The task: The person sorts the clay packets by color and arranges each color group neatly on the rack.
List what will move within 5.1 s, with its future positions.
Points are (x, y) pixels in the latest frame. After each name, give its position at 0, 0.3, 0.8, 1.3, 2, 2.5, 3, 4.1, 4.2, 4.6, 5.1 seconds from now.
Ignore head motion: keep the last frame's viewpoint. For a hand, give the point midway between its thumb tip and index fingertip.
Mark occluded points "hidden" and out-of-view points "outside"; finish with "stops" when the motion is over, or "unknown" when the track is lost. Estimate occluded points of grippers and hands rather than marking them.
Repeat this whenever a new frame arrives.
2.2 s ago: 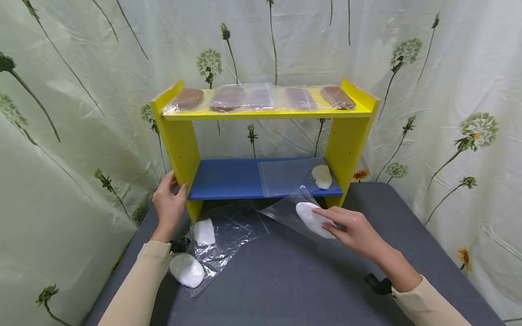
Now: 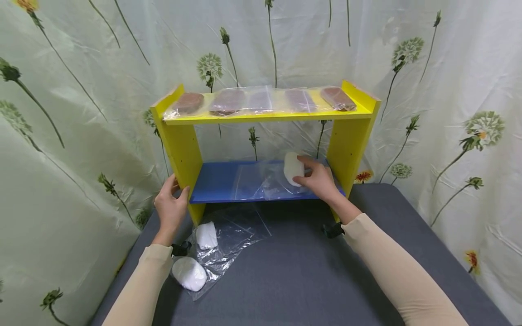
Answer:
rectangular white clay packet in clear bag: (225, 230) (225, 230) (225, 230) (225, 230) (225, 230) (225, 230) (225, 230) (226, 229) (227, 229) (228, 230) (239, 246)
left hand: (181, 179) (181, 179) (181, 179) (181, 179) (181, 179) (175, 191) (195, 223) (204, 236) (204, 235) (206, 232) (214, 231)
right hand: (293, 167) (293, 172) (283, 190) (281, 190) (287, 184) (313, 178) (345, 178) (347, 188) stops

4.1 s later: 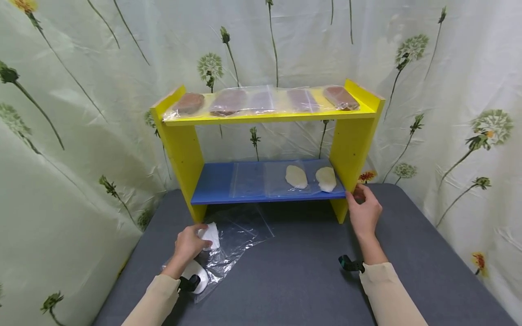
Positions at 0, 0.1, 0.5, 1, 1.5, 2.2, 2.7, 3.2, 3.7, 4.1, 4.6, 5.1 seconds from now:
rectangular white clay packet in clear bag: (228, 231) (228, 231) (229, 232) (240, 248) (246, 251) (249, 242) (247, 232) (246, 216) (244, 194) (242, 185) (240, 182) (238, 181)
left hand: (205, 237) (205, 237) (207, 234) (215, 233) (226, 233) (226, 221) (225, 214) (221, 202) (216, 188) (212, 179) (211, 178) (220, 193)

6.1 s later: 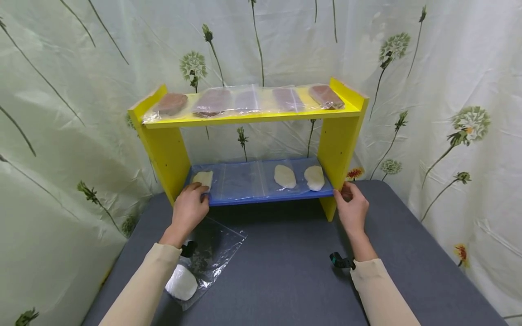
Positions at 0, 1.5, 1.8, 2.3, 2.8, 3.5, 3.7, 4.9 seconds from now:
oval white clay packet in clear bag: (200, 264) (200, 264) (200, 264) (200, 264) (200, 264) (200, 269) (201, 269) (204, 252)
left hand: (204, 192) (195, 212) (194, 223) (193, 255) (182, 279) (177, 289) (177, 290) (183, 269)

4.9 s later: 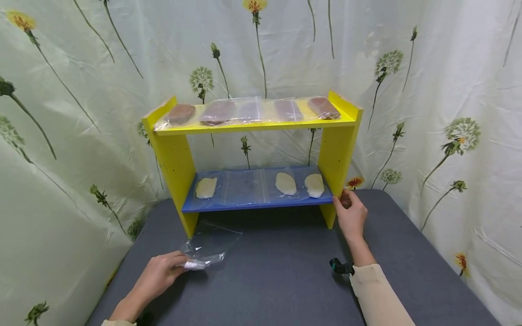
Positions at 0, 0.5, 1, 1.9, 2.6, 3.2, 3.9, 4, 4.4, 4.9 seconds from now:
oval white clay packet in clear bag: (206, 250) (203, 245) (211, 239) (236, 218) (247, 195) (253, 181) (253, 185) stops
left hand: (186, 270) (184, 259) (188, 252) (214, 220) (225, 192) (230, 171) (233, 181) (234, 183) (238, 195) (239, 200)

